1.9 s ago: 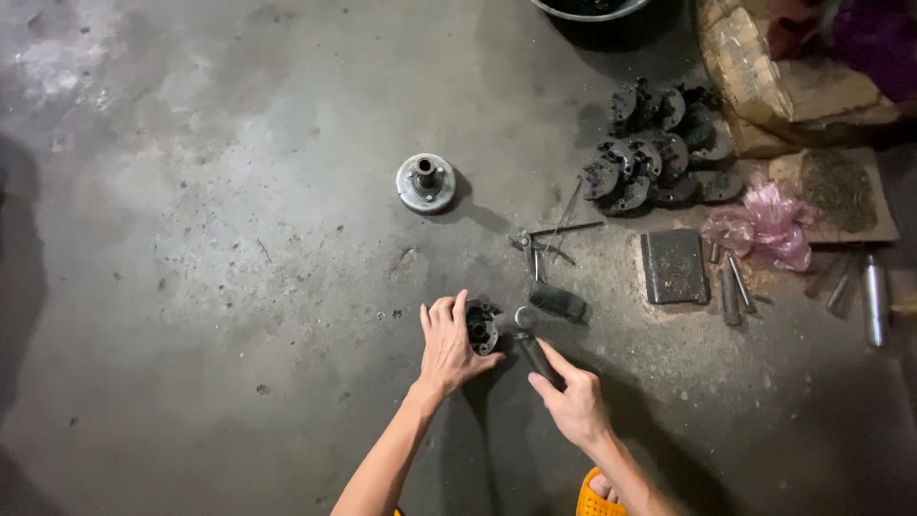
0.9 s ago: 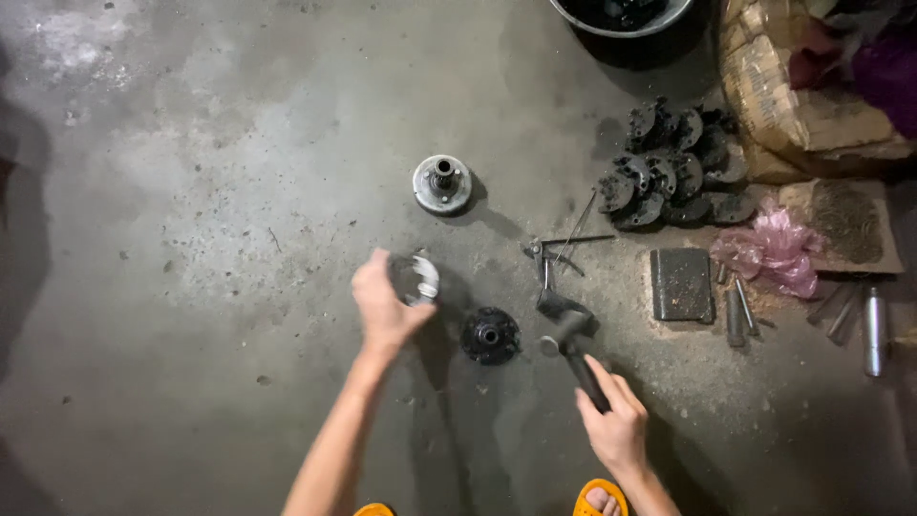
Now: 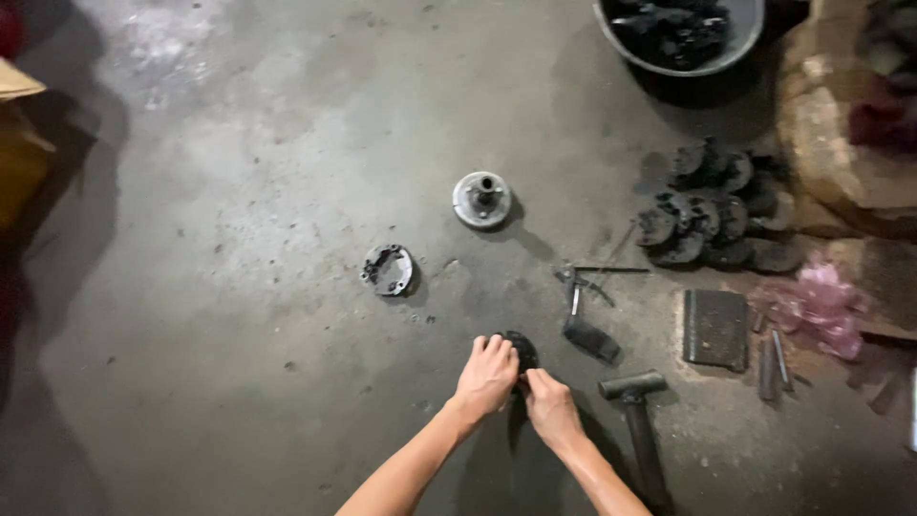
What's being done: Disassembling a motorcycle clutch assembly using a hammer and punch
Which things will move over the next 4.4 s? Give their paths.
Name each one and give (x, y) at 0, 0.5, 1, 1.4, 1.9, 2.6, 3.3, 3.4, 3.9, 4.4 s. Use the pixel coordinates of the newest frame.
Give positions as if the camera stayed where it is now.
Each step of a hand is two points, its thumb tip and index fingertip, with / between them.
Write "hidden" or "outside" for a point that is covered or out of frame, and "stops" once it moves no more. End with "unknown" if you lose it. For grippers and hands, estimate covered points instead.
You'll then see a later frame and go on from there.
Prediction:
round clutch drive plate with hub: (513, 358) (508, 352) (505, 351) (498, 348) (502, 357) (501, 359) (485, 339) (495, 340) (452, 296) (456, 331)
left hand: (509, 371)/(507, 359) (511, 362)/(512, 344) (508, 358)/(503, 354) (508, 357)/(503, 349) (502, 370)/(499, 354) (444, 374)/(444, 349) (481, 378)/(473, 304) (483, 376)/(479, 304) (447, 314)/(467, 270) (451, 370)/(472, 301)
right hand: (534, 392)/(525, 380) (523, 387)/(528, 360) (531, 377)/(531, 377) (517, 378)/(520, 366) (525, 384)/(519, 378) (501, 370)/(507, 355) (509, 349)/(502, 341) (524, 356)/(517, 345) (755, 395)/(756, 390) (744, 358)/(741, 362)

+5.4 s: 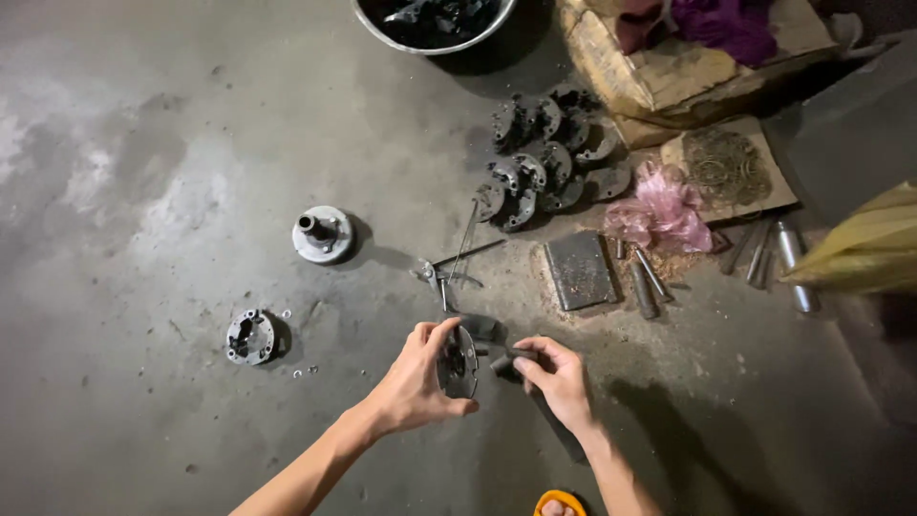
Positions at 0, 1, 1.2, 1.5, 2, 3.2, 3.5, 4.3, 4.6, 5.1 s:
hammer with steel head: (542, 401) (542, 401) (542, 401) (542, 401) (594, 397) (623, 298) (661, 294) (652, 385) (618, 375) (618, 375)
round clutch drive plate with hub: (457, 363) (493, 369) (527, 362) (561, 318) (548, 308) (552, 314) (554, 315) (550, 310) (539, 318) (518, 309)
short dark metal punch: (524, 354) (524, 368) (564, 357) hidden hidden hidden hidden hidden hidden (556, 335)
left hand: (467, 409)/(456, 318) (489, 413)/(493, 323) (513, 353)/(507, 341) (530, 311)/(528, 311) (526, 310)/(519, 313) (535, 312)/(529, 318) (534, 311)/(527, 318) (526, 313)/(519, 326) (517, 322)/(517, 335) (502, 321)/(505, 329)
right hand: (523, 364)/(517, 349) (522, 377)/(516, 359) (560, 358)/(549, 341) (587, 360)/(591, 350) (580, 429)/(575, 425) (596, 337)/(612, 332) (640, 331)/(632, 341) (619, 424)/(637, 410) (588, 356)/(594, 327) (550, 342)/(548, 327)

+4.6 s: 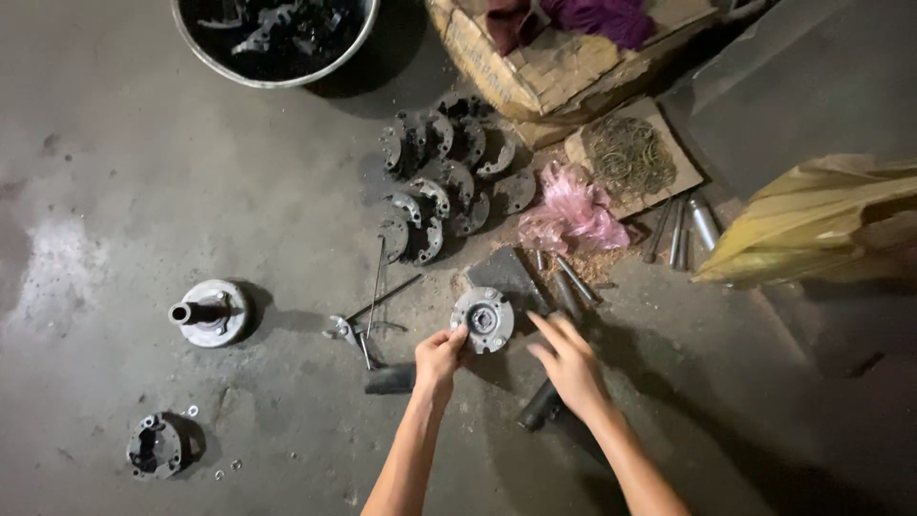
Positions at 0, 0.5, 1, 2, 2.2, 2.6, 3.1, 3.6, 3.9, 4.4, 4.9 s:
hammer with steel head: (556, 411) (556, 411) (556, 411) (556, 411) (556, 411) (536, 387) (622, 340) (567, 339) (495, 297) (484, 293) (554, 335)
round clutch drive plate with hub: (483, 320) (457, 317) (455, 322) (473, 306) (476, 308) (476, 309) (477, 317) (479, 311) (482, 307) stops
square steel block: (507, 282) (507, 282) (507, 282) (488, 273) (486, 274) (473, 280) stops
left hand: (461, 328)/(464, 342) (443, 333)/(448, 341) (438, 337)/(445, 346) (451, 308)/(447, 311) (451, 310)/(448, 313) (456, 317)/(451, 325) (457, 319)/(449, 327) (462, 315)/(454, 320) (463, 312)/(454, 319) (470, 310)/(462, 315) (474, 312)/(466, 321)
right hand: (534, 350)/(534, 320) (490, 347)/(485, 333) (486, 352)/(485, 342) (491, 319)/(521, 272) (489, 323)/(518, 279) (551, 422)/(558, 391) (597, 328)/(589, 312) (556, 324)/(549, 314) (527, 316)/(541, 328) (516, 316)/(526, 325) (551, 360)/(563, 355)

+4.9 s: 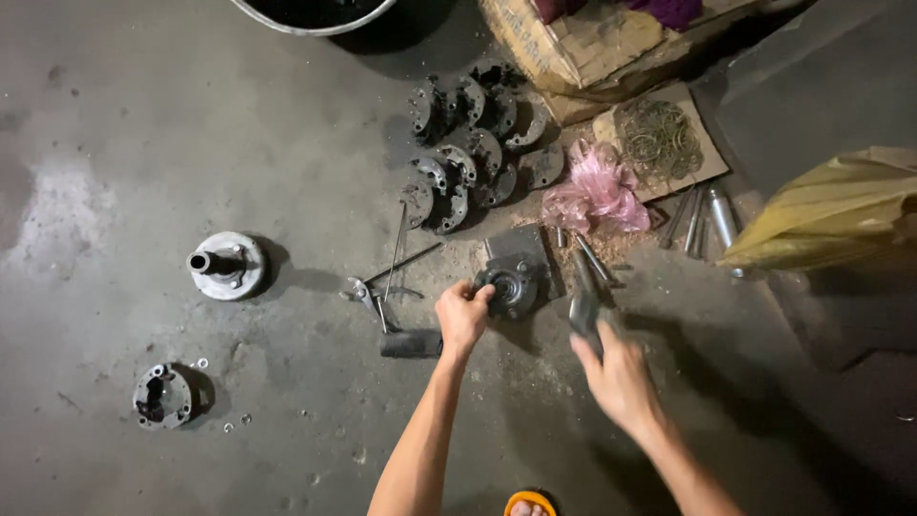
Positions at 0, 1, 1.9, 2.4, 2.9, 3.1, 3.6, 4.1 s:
hammer with steel head: (587, 318) (562, 394) (562, 394) (565, 374) (562, 289) (688, 259) (613, 272) (650, 247)
round clutch drive plate with hub: (506, 288) (487, 303) (489, 288) (492, 286) (502, 290) stops
left hand: (491, 291)/(481, 300) (470, 315)/(470, 330) (466, 297)/(465, 299) (476, 293)/(464, 302) (487, 293)/(478, 301) stops
right hand: (572, 342)/(583, 337) (523, 335)/(517, 322) (538, 304)/(541, 272) (575, 394)/(572, 374) (544, 307)/(565, 296) (639, 286)/(625, 282) (601, 302)/(602, 297) (621, 272)/(609, 292)

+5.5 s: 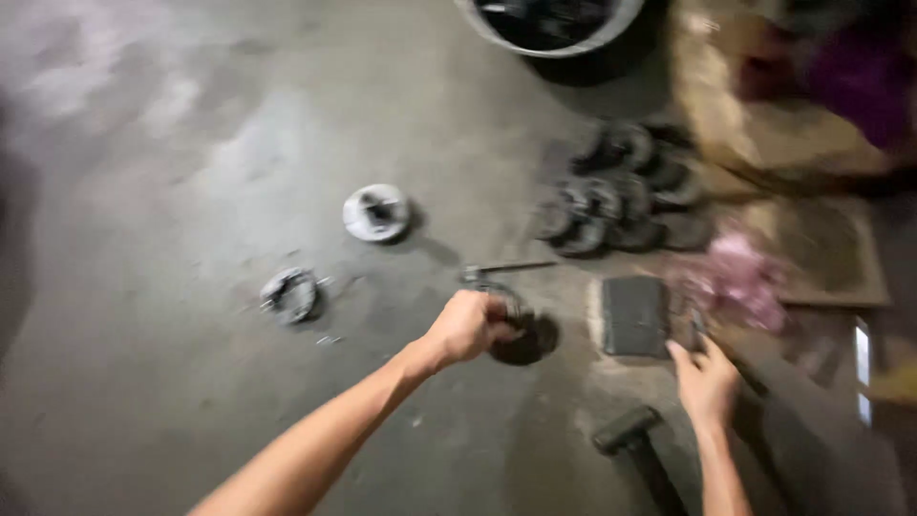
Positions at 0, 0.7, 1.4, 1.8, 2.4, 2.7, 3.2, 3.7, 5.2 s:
clutch shoe ring assembly: (291, 295) (291, 295) (277, 307) (258, 314) (243, 327) (250, 325) (267, 323) (220, 386) (218, 404)
round clutch drive plate with hub: (504, 318) (395, 350) stops
left hand: (508, 336)/(497, 333) (357, 404)/(346, 400) (273, 299)/(274, 291) (244, 311)/(234, 300) (239, 325)/(240, 325) (298, 332)/(302, 330) (270, 320)/(262, 301) (202, 406)/(212, 385) (222, 409)/(220, 400)
right hand: (670, 349)/(692, 340) (509, 457)/(507, 442) (391, 431)/(381, 408) (288, 294)/(296, 283) (340, 298)/(341, 293) (355, 307)/(357, 301) (323, 329)/(320, 322) (265, 389)/(258, 378) (277, 390)/(288, 372)

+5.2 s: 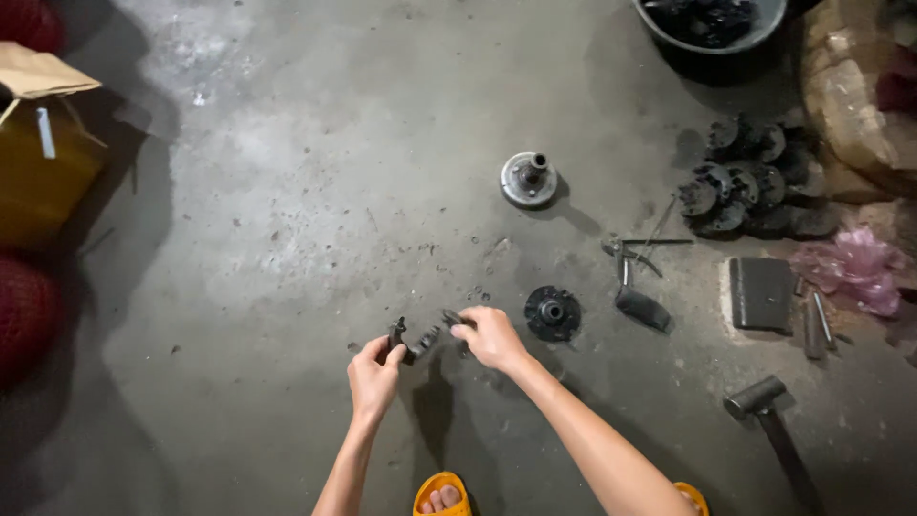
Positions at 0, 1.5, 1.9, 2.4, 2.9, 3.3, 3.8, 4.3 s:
clutch shoe ring assembly: (413, 341) (443, 320) (443, 325) (434, 323) (432, 317) (440, 317) (437, 317) (431, 315)
single curved clutch shoe: (456, 321) (481, 367) stops
left hand: (401, 350)/(395, 342) (441, 332)/(439, 326) (438, 334)/(430, 331) (448, 328)/(443, 323) (426, 321)/(429, 317) (439, 322)/(435, 314) (436, 323)/(435, 317) (441, 319)/(438, 302)
right hand: (458, 335)/(462, 321) (461, 339)/(458, 303) (455, 332)/(457, 315) (466, 313)/(473, 309) (455, 320)/(455, 318) (457, 319)/(452, 319) (503, 288)/(506, 281) (665, 257)/(666, 259)

